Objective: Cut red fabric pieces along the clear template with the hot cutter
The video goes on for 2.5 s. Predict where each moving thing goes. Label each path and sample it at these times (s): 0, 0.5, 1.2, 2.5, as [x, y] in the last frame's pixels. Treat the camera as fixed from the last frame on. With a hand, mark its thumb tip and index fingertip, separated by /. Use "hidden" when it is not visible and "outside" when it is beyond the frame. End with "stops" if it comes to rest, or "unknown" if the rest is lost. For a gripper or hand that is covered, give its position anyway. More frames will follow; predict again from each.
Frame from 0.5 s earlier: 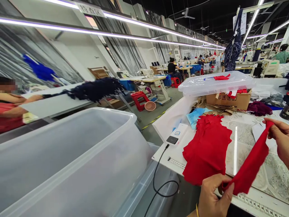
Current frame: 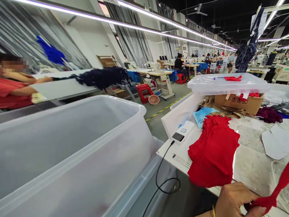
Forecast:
single red fabric piece: [279, 188] [267, 181] stops
stack of red fabric pieces: [214, 152] [214, 152] [213, 153] [215, 158]
left hand: [266, 214]/[262, 209] [209, 148]/[198, 136] [211, 152]/[203, 145] [202, 157]/[204, 153]

